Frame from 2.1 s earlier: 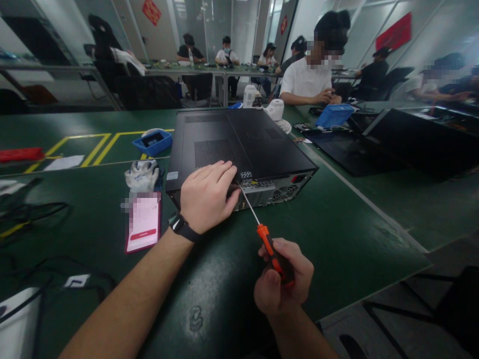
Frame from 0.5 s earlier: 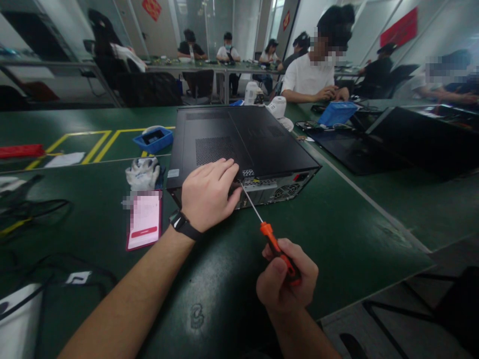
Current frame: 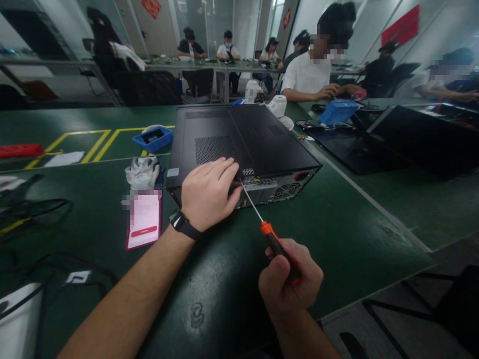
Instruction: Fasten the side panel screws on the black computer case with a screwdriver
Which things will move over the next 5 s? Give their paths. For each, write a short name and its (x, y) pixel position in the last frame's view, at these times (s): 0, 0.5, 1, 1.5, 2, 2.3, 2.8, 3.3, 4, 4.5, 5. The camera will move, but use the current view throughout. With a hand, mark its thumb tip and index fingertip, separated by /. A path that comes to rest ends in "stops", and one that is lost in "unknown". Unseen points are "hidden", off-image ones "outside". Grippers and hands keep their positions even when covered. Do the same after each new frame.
right hand: (273, 257)/(283, 245) (273, 259)/(282, 247) (268, 261)/(280, 247) (274, 266)/(281, 246) (272, 264)/(280, 248) (269, 264)/(280, 248) (270, 263)/(284, 247) (270, 266)/(281, 247) (275, 261)/(285, 240) stops

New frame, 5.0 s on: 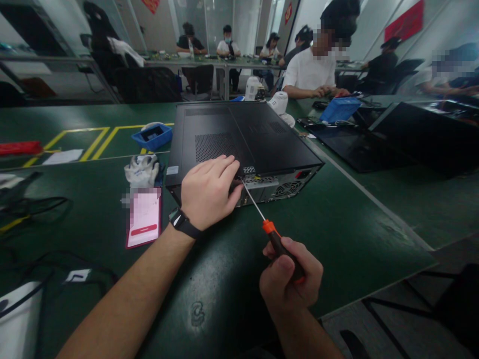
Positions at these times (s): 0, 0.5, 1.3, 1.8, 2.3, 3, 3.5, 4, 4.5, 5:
orange and black screwdriver: (269, 228) (269, 228) (268, 228) (268, 229) (268, 229) (268, 229) (272, 228) (278, 221) (275, 227) (271, 227)
right hand: (276, 257)/(287, 243) (276, 259)/(287, 245) (280, 262)/(287, 245) (280, 262)/(284, 244) (279, 262)/(286, 244) (278, 262)/(284, 244) (284, 258)/(291, 242) (287, 250)/(294, 230) (293, 261)/(295, 242) (285, 263)/(289, 243)

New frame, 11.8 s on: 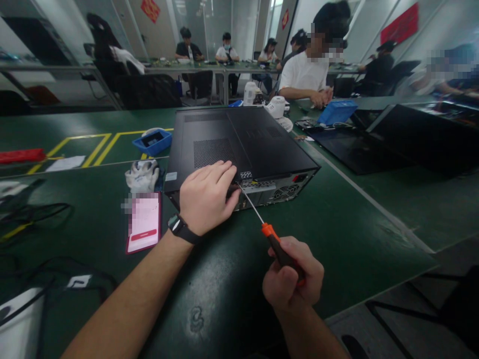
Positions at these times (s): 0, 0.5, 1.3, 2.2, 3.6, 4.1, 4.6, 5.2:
right hand: (279, 266)/(286, 247) (278, 264)/(286, 246) (277, 259)/(287, 245) (276, 260)/(288, 247) (277, 267)/(286, 247) (278, 267)/(288, 248) (274, 256)/(290, 245) (280, 265)/(287, 249)

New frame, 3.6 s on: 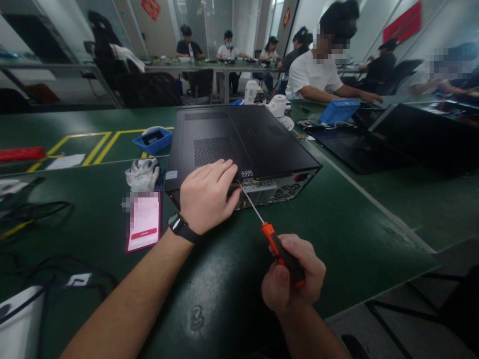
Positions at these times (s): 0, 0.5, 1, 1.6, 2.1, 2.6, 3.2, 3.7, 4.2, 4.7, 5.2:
right hand: (278, 267)/(288, 246) (280, 267)/(290, 248) (276, 255)/(292, 245) (281, 264)/(289, 248) (283, 260)/(290, 246) (279, 260)/(289, 246) (279, 260)/(288, 246) (280, 261)/(290, 246) (279, 259)/(291, 248) (278, 261)/(291, 246) (275, 261)/(287, 245)

